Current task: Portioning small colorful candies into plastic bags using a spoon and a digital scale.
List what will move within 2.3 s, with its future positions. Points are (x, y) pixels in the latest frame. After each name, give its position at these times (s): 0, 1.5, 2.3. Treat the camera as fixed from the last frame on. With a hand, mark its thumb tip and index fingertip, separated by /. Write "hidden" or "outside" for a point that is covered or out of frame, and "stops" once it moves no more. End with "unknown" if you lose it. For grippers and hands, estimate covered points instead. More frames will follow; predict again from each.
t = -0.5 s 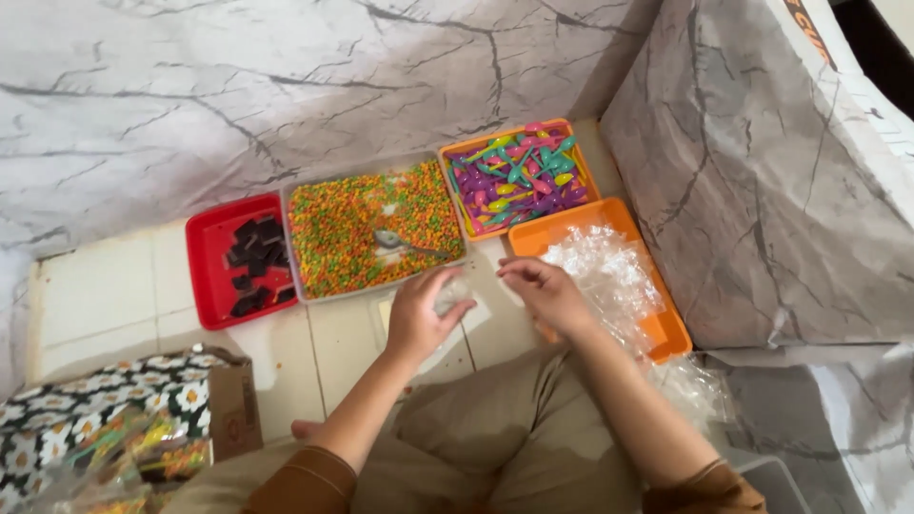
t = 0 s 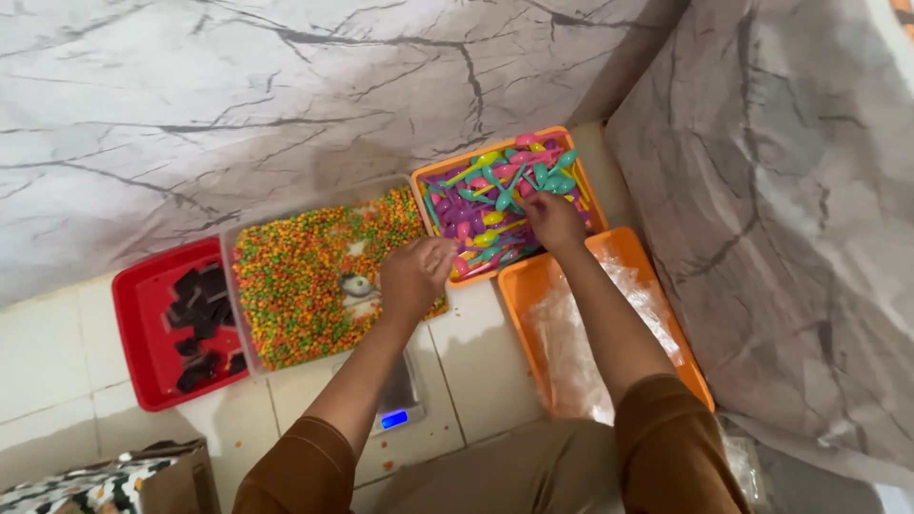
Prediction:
small clear plastic bag: (447, 257) outside (229, 431)
left hand: (456, 258)/(448, 245) outside/(329, 509) (267, 425)/(226, 411)
right hand: (528, 210)/(528, 207) outside (406, 345)/(406, 339)

